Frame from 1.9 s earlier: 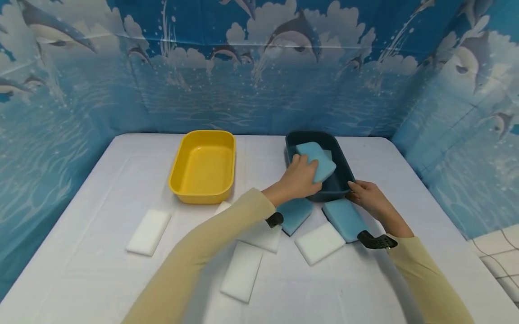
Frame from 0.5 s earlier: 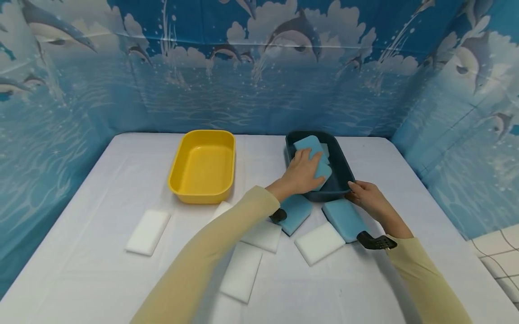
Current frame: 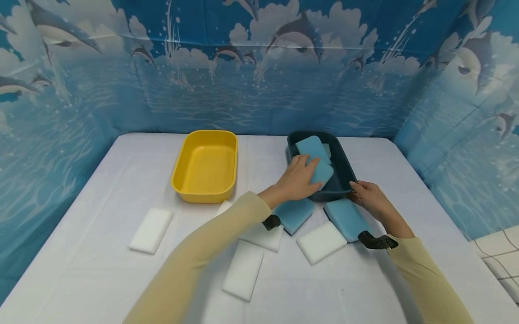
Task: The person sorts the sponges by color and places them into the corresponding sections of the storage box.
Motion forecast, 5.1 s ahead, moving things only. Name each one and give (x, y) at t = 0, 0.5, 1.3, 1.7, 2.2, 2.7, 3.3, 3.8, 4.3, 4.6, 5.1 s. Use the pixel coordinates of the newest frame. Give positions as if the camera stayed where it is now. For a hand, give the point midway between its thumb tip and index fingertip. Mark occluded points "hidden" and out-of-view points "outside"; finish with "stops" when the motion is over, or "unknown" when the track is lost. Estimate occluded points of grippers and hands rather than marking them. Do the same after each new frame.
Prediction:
left hand: (328, 170) (326, 178) (318, 188) (314, 195) (308, 201) (304, 208) (301, 213) stops

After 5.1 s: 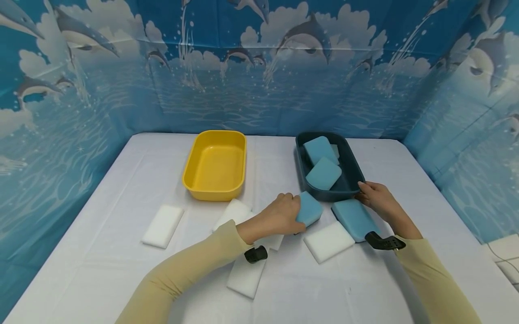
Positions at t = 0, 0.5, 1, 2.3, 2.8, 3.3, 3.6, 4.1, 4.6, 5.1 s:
blue sponge: (307, 209) (310, 210) (317, 201) (323, 162) (324, 159) (324, 156) (325, 154) (327, 155) (326, 157) (320, 161)
left hand: (308, 216) (310, 214) (317, 204) (324, 166) (326, 162) (328, 159) (330, 157) (331, 156) (333, 160) (316, 162)

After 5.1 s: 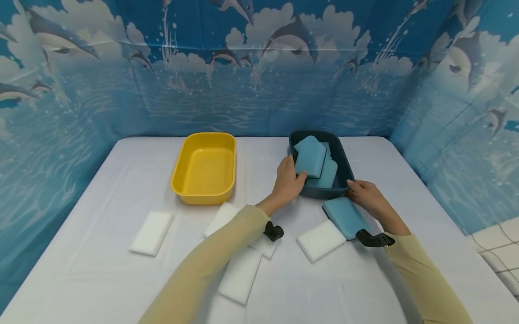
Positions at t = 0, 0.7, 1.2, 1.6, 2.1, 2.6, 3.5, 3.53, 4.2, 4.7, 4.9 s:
left hand: (306, 162) (301, 172) stops
right hand: (354, 181) (356, 181) (357, 184) (362, 191) (362, 208) (356, 224) (351, 219) (351, 219) (358, 219) (363, 218) (364, 214)

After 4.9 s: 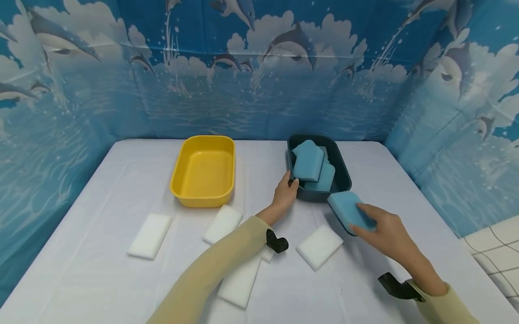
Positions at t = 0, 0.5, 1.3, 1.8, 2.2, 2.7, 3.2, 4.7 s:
blue sponge: (350, 212) (353, 202) (346, 161) (339, 153) (336, 147) (330, 145) stops
right hand: (364, 215) (367, 203) (360, 162) (353, 153) (348, 146) (342, 144) (337, 146) (350, 155)

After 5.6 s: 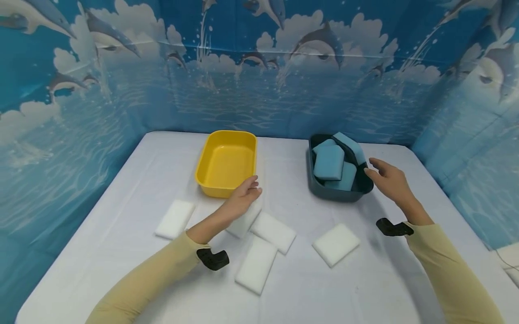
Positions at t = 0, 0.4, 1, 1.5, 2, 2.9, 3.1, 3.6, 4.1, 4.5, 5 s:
white sponge: (336, 245) (336, 245) (336, 245) (336, 245) (336, 245) (332, 240) (330, 234) (314, 201) (295, 183) (278, 175) (258, 162)
left hand: (266, 182) (216, 169) (190, 165) (202, 169) stops
right hand: (377, 162) (381, 168) (376, 186) (363, 214) (351, 237) (341, 235) (340, 231) (325, 202) (306, 184) (289, 176) (270, 163)

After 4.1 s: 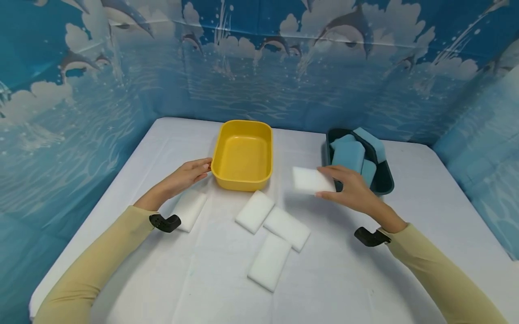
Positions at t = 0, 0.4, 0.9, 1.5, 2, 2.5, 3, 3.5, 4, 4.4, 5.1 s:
white sponge: (314, 181) (296, 171) (275, 157) (254, 153) (249, 152) (246, 160) stops
right hand: (326, 182) (308, 172) (288, 158) (267, 152) (261, 150) (258, 148) (260, 147) (264, 150) (274, 158) (281, 168) (291, 187)

